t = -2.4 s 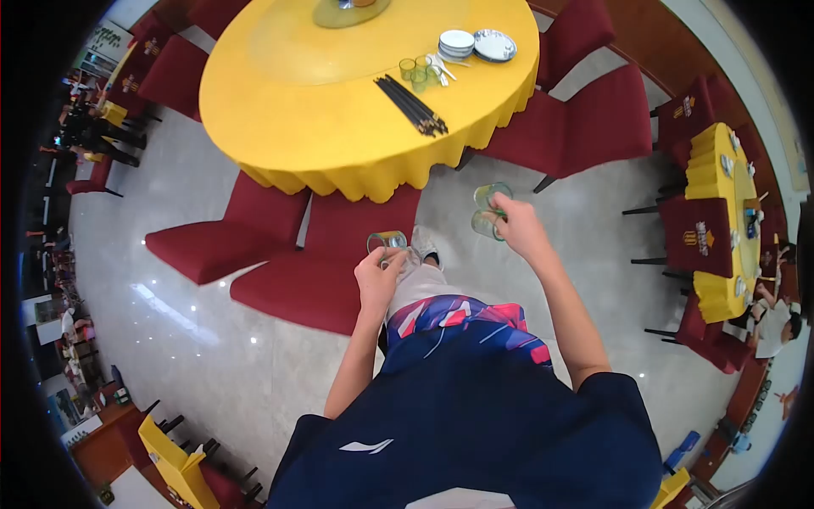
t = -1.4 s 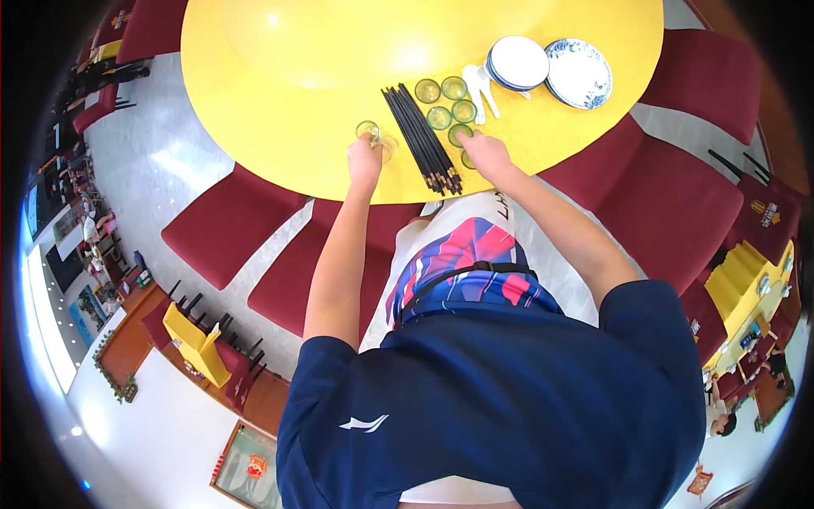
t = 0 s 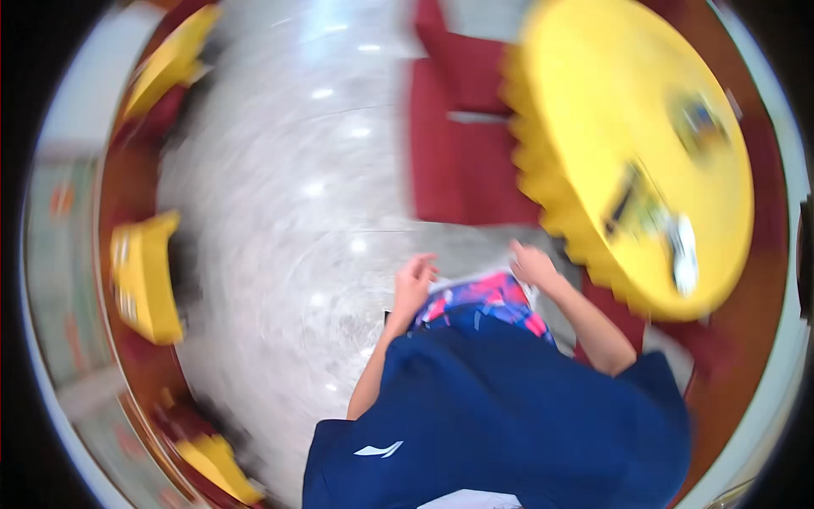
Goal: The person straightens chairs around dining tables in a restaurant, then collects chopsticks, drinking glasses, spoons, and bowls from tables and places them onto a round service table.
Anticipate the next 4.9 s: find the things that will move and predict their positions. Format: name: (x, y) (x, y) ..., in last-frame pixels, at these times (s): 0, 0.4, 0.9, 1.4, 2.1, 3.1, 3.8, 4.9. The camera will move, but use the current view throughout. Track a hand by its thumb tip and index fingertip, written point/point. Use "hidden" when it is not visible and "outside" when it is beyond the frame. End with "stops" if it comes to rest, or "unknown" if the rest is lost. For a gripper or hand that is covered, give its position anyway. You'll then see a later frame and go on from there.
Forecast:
white ceramic spoon: hidden hidden hidden (131, 306) (131, 306) (124, 288) (125, 281) (129, 289)
white ceramic spoon: hidden hidden hidden (124, 250) (124, 250) (122, 255) (128, 280) (134, 290)
left hand: (426, 264)/(432, 255) (263, 322)/(265, 315) (311, 391)/(318, 387) (215, 362)/(215, 357) (134, 303)/(135, 303) (125, 293)/(128, 290) (125, 279)/(126, 276) (131, 293)/(131, 290)
right hand: (515, 262)/(513, 246) (339, 280)/(341, 277) (233, 253)/(238, 250) (167, 302)/(171, 301) (124, 246)/(127, 243) (120, 251)/(121, 251) (126, 278)/(127, 278) (116, 249)/(116, 245)

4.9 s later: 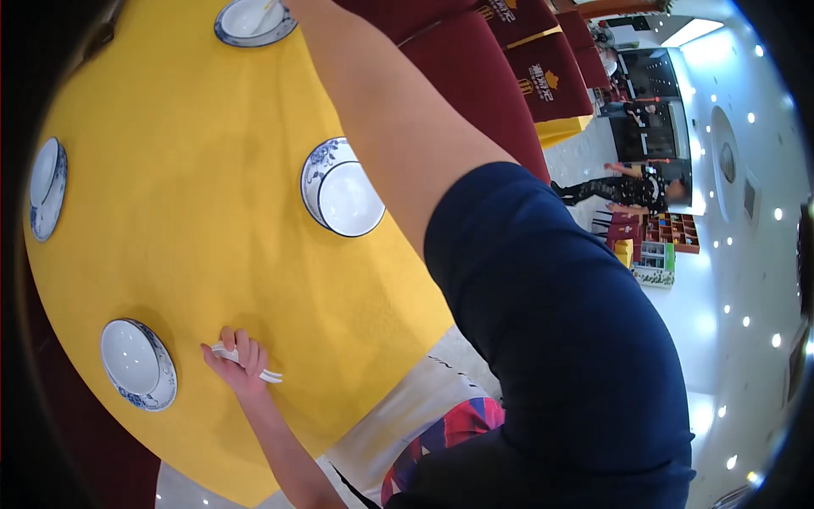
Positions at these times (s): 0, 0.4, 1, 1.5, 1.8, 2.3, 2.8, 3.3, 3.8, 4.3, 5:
white ceramic spoon: (244, 364) (266, 329) (236, 337) (258, 466) (349, 501) outside outside (466, 501) (525, 496) (525, 505) outside
white ceramic spoon: (244, 361) (270, 326) (239, 333) (261, 459) (352, 497) (328, 507) outside (462, 497) (522, 494) (524, 504) outside
white ceramic spoon: (265, 18) (288, 26) (266, 347) (262, 456) (352, 497) (328, 507) outside (459, 492) (521, 493) (523, 503) outside
white ceramic spoon: hidden hidden hidden hidden hidden hidden (125, 385) (474, 492) (526, 496) (526, 505) outside
left hand: (199, 344)/(230, 351) (242, 309)/(273, 299) (211, 342)/(233, 312) (237, 450)/(237, 437) (322, 490)/(329, 483) (323, 506)/(316, 494) outside (456, 485)/(464, 474) (537, 485)/(534, 477) (528, 501)/(525, 501) outside
right hand: outside (317, 19)/(306, 22) (316, 372)/(316, 365) (90, 296)/(112, 303) unknown

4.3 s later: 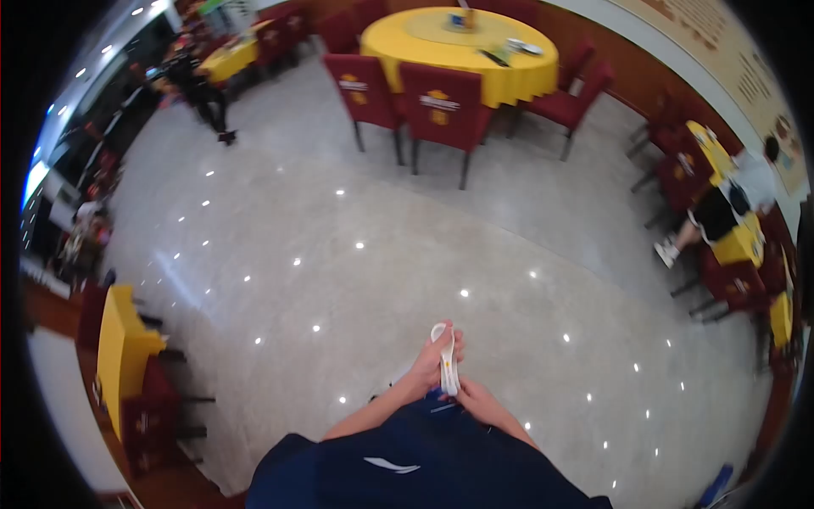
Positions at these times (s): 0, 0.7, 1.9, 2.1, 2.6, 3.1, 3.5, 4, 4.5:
white ceramic spoon: (446, 356) (570, 149) (514, 47) (510, 45) (513, 47) hidden hidden hidden hidden
white ceramic spoon: (446, 356) (570, 149) (514, 47) (510, 45) (513, 47) hidden hidden hidden hidden
white ceramic spoon: (446, 356) (570, 149) (514, 47) (510, 45) (513, 47) hidden hidden hidden hidden
white ceramic spoon: (446, 356) (569, 151) (514, 47) (510, 45) (513, 47) hidden hidden hidden hidden
left hand: (448, 328)/(454, 323) (571, 144)/(570, 147) (503, 60)/(500, 67) (521, 66)/(519, 74) (532, 91)/(529, 97) (557, 146)/(551, 147) (552, 213)/(548, 212) (586, 267)/(581, 264) (493, 452)/(492, 447)
right hand: (453, 388)/(445, 385) (572, 157)/(563, 166) (517, 51)/(520, 54) (514, 50)/(516, 52) (517, 50)/(522, 52) (523, 97)/(528, 99) (515, 128)/(514, 132) (397, 335)/(400, 329) (355, 413)/(360, 408)

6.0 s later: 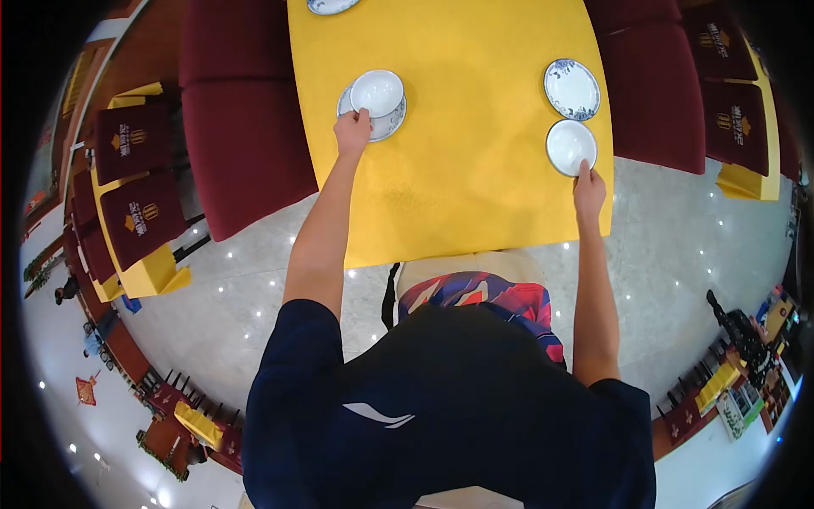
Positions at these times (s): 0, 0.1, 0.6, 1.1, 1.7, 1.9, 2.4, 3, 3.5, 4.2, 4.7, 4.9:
small white bowl: (376, 93) (383, 96) (462, 160) (468, 170) stops
small white bowl with blue rim: (571, 148) (558, 163) (496, 182) (471, 170) stops
small white bowl: outside outside outside outside outside outside outside (415, 181) (460, 168) (470, 169) stops
small white bowl: outside outside outside outside outside outside outside outside (560, 7) (491, 165) (469, 172) (468, 173)
left hand: (367, 108)/(365, 122) (370, 111)/(367, 125) (448, 169)/(441, 178) (432, 169)/(434, 183) (361, 73)/(378, 85) (333, 18)/(343, 23) outside/(330, 7) (399, 196)/(409, 211) (442, 181)/(444, 199) (452, 177)/(447, 192) (459, 169)/(449, 171) (455, 170)/(448, 169)
right hand: (585, 160)/(579, 180) (573, 176)/(565, 197) (516, 188)/(515, 206) (492, 173)/(496, 189) (483, 173)/(496, 190) (498, 173)/(508, 194) (576, 176)/(575, 190) outside (562, 14)/(558, 26) (505, 169)/(510, 179) (491, 166)/(502, 163) (470, 158)/(469, 143)

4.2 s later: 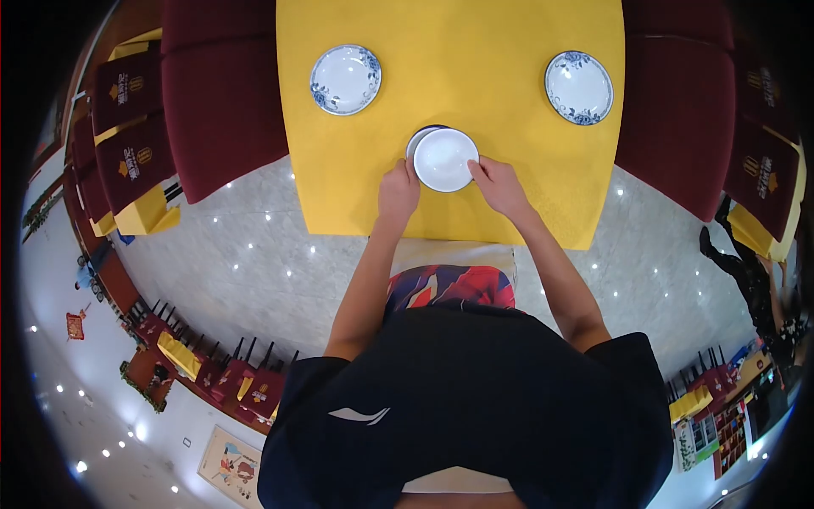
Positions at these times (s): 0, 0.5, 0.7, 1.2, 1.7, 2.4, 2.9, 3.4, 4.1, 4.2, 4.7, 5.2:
small white bowl: (434, 153) (437, 153) (436, 153) (439, 231) (445, 406) (438, 442) (447, 455) (439, 461) (449, 459) stops
small white bowl with blue rim: (434, 154) (434, 155) (433, 155) (437, 235) (445, 412) (438, 446) (447, 457) (439, 463) (449, 461) stops
small white bowl: (434, 155) (434, 156) (432, 156) (435, 239) (444, 415) (438, 447) (447, 459) (439, 465) (449, 462) stops
small white bowl: (446, 160) (430, 158) (431, 157) (433, 243) (445, 413) (438, 446) (447, 457) (439, 463) (449, 462) stops
left hand: (414, 160)/(408, 175) (422, 153)/(416, 151) (420, 152)/(416, 148) (423, 238)/(418, 228) (445, 416)/(444, 407) (441, 448)/(444, 442) (451, 457)/(453, 453) (441, 464)/(443, 461) (450, 460)/(452, 458) (451, 459)/(453, 457) (450, 460)/(455, 458) (431, 455)/(432, 452)
right hand: (471, 163)/(477, 174) (457, 156)/(474, 153) (435, 144)/(440, 125) (440, 227)/(428, 206) (440, 411)/(431, 407) (434, 444)/(433, 441) (445, 457)/(447, 455) (436, 463)/(436, 461) (447, 463)/(447, 460) stops

